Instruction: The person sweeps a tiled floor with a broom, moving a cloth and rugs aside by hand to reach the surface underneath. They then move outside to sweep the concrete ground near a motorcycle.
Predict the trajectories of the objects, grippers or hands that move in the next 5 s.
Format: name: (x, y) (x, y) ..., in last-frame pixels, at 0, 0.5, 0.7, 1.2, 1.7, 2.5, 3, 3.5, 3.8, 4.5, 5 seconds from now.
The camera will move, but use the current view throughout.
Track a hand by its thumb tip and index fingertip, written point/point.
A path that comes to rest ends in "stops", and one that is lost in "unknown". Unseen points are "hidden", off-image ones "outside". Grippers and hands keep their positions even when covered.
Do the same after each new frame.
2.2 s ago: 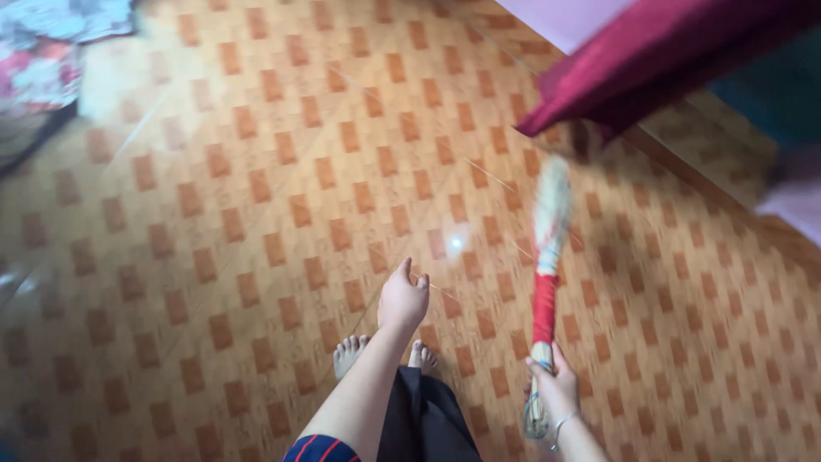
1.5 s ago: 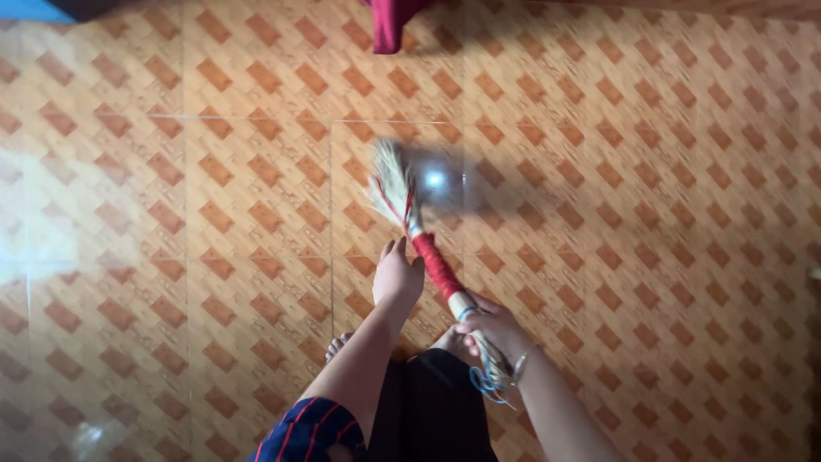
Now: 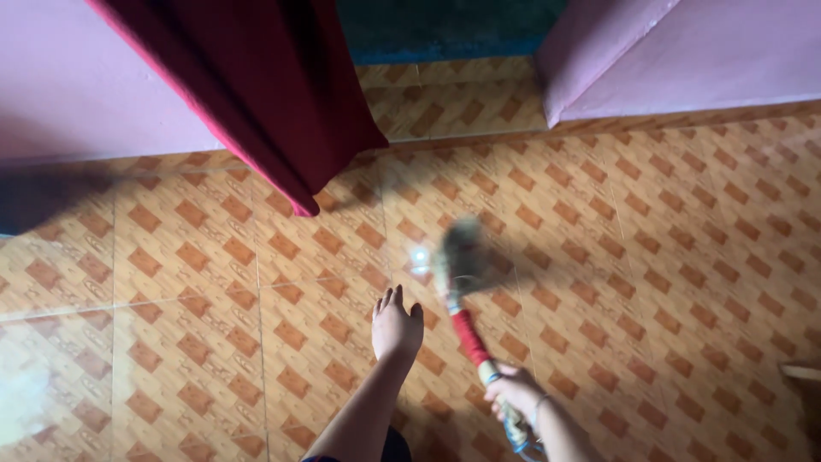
straw broom with red-wrapped handle: (466, 330) (544, 241) (585, 227) (435, 240) (243, 356) (150, 335) (29, 364) outside outside outside outside
left hand: (417, 305)/(396, 283) (445, 273)/(419, 254) (460, 260)/(433, 244) (379, 288)/(347, 278) (190, 401)/(164, 400) outside outside outside outside outside outside
right hand: (489, 395)/(481, 366) (553, 316)/(562, 283) (585, 272)/(585, 267) (458, 285)/(447, 273) (281, 391)/(283, 383) (180, 360)/(181, 350) (86, 406)/(87, 362) outside outside (3, 380)/(2, 371) (2, 417)/(13, 406)

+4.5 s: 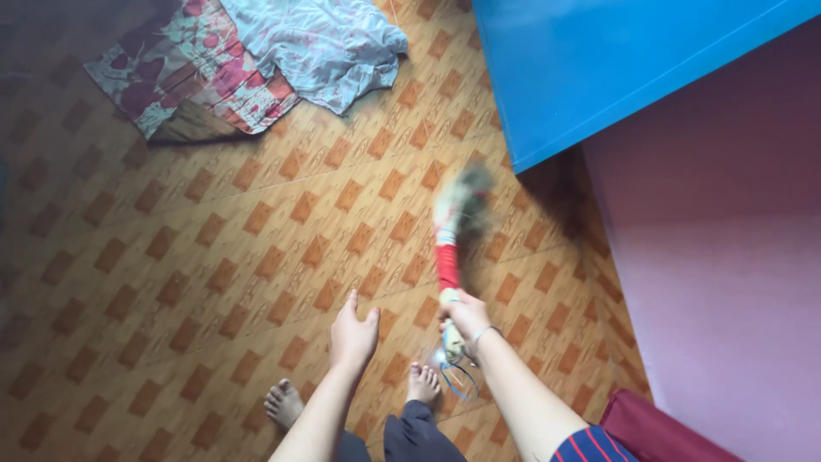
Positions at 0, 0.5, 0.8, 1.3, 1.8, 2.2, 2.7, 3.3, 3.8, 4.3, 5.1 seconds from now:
straw broom with red-wrapped handle: (446, 262) (430, 300) (409, 271) (399, 284) (309, 424) (329, 255) (204, 389) (154, 277) (68, 209) (61, 105) outside
left hand: (376, 309)/(350, 292) (364, 318)/(337, 301) (344, 336)/(318, 321) (321, 368)/(295, 354) (283, 397)/(261, 387) (247, 402)/(225, 389) (162, 408)/(151, 397) (123, 308)/(107, 304) (63, 240)/(52, 237) outside (88, 73)/(81, 71)
right hand: (446, 311)/(447, 296) (428, 345)/(429, 334) (433, 350)/(428, 312) (424, 319)/(421, 312) (370, 448)/(357, 423) (354, 305)/(354, 282) (265, 413)/(241, 392) (209, 338)/(222, 301) (112, 273)/(126, 242) (67, 157)/(90, 141) (142, 50)/(165, 41)

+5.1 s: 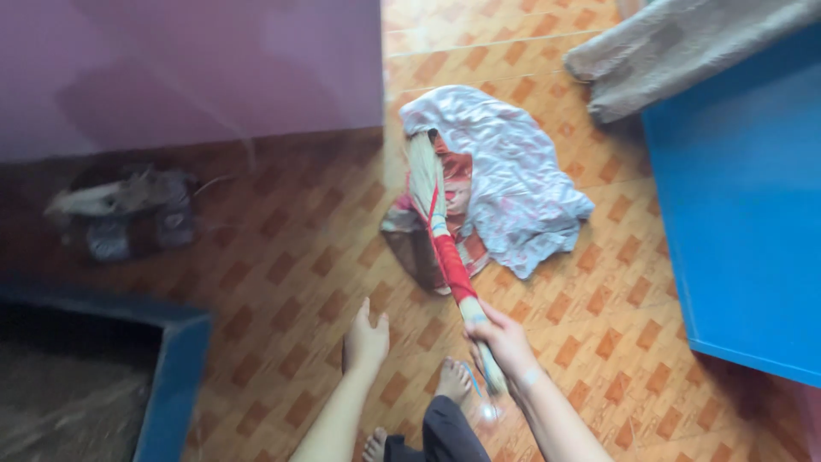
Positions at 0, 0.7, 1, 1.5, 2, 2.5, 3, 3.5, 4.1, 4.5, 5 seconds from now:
straw broom with red-wrapped handle: (448, 255) (536, 231) (522, 209) (535, 195) (650, 187) (685, 183) (702, 281) outside outside outside outside
red floral mat with brown backing: (434, 228) (434, 228) (430, 215) (439, 208) (523, 103) (534, 183) (542, 238) (564, 408) outside outside outside
left hand: (384, 315)/(364, 298) (440, 234)/(421, 216) (410, 226)/(384, 211) (417, 212)/(408, 215) (545, 138)/(539, 110) (603, 89)/(624, 47) (587, 305)/(612, 298) outside outside outside outside
right hand: (470, 328)/(468, 298) (511, 306)/(526, 289) (497, 273)/(512, 259) (515, 252)/(519, 245) (602, 276)/(607, 264) (641, 292)/(643, 277) (649, 389)/(655, 373) outside outside outside outside

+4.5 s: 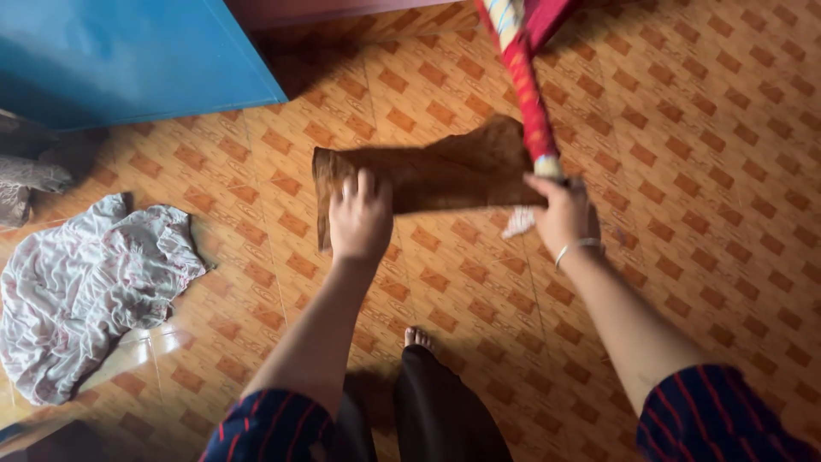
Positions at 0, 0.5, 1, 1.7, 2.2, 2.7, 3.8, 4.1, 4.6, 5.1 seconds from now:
straw broom with red-wrapped handle: (523, 77) (477, 248) (398, 243) (331, 272) (272, 236) (173, 219) (136, 221) (141, 227) outside outside
red floral mat with brown backing: (434, 177) (424, 212) stops
white cloth with pink print: (92, 289) (92, 289) (92, 289) (92, 289) (92, 289) (92, 289) (79, 295) outside outside outside
left hand: (377, 199)/(379, 185) (366, 324)/(368, 317) (317, 313)/(320, 307) (218, 341)/(224, 334) (192, 341)/(193, 332) (151, 304)/(144, 293) (113, 289)/(118, 288) outside outside outside
right hand: (533, 207)/(529, 177) (503, 331)/(500, 313) (410, 309)/(424, 276) (334, 335)/(352, 301) (282, 293)/(297, 273) (214, 270)/(218, 238) (185, 267)/(180, 239) (170, 293)/(178, 260) (31, 313)/(46, 286) (9, 353)/(31, 314)

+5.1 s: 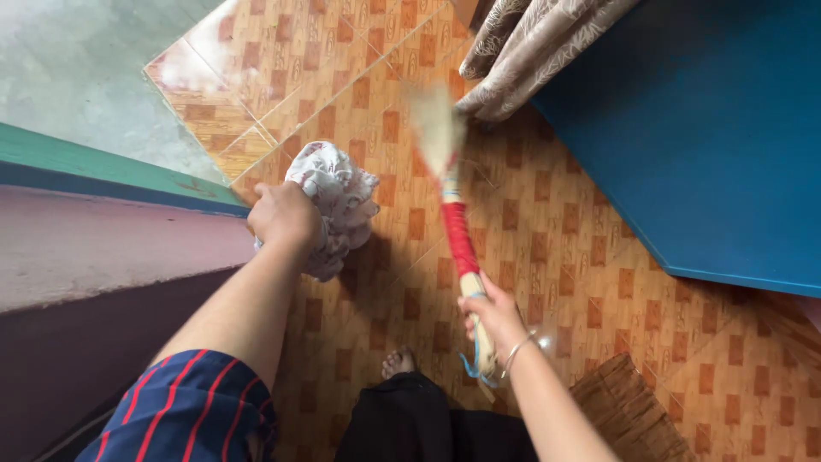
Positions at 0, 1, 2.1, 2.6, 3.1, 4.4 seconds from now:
straw broom with red-wrapped handle: (455, 227) (428, 313) (458, 280) (391, 138) outside outside
white cloth with pink print: (330, 205) (331, 252) (329, 308) (259, 128) outside outside
left hand: (301, 208)/(289, 203) (319, 292)/(310, 284) (271, 290)/(240, 288) (265, 178)/(223, 155) outside outside
right hand: (456, 303)/(468, 269) (412, 342)/(419, 341) (506, 297)/(487, 284) (445, 198)/(436, 153) outside outside

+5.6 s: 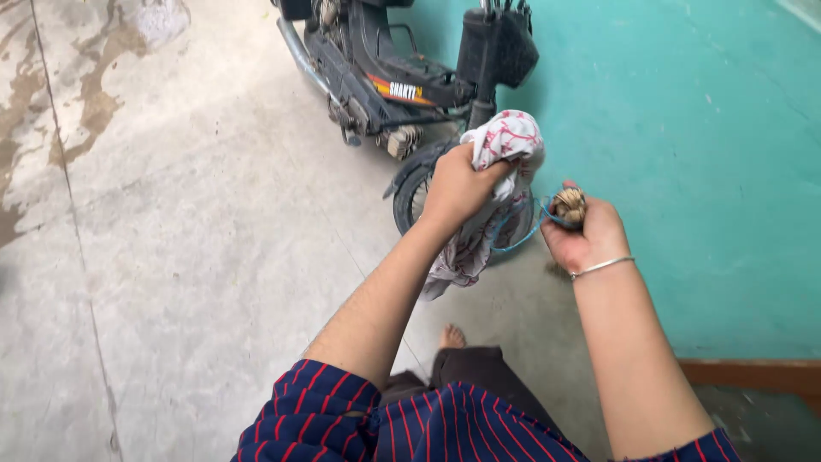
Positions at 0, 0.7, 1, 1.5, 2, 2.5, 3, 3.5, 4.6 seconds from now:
straw broom with red-wrapped handle: (567, 221) (499, 116) (493, 69) (504, 72) (556, 180) (628, 372) outside outside outside
white cloth with pink print: (488, 199) outside outside outside (446, 56) (446, 56) hidden hidden hidden
left hand: (513, 159)/(501, 151) outside outside outside (599, 113)/(589, 110) (684, 380)/(668, 359) outside outside outside
right hand: (576, 197)/(569, 184) (524, 64)/(519, 49) (528, 16)/(527, 4) (547, 40)/(548, 30) (611, 174)/(612, 167) (674, 399)/(684, 387) outside outside outside

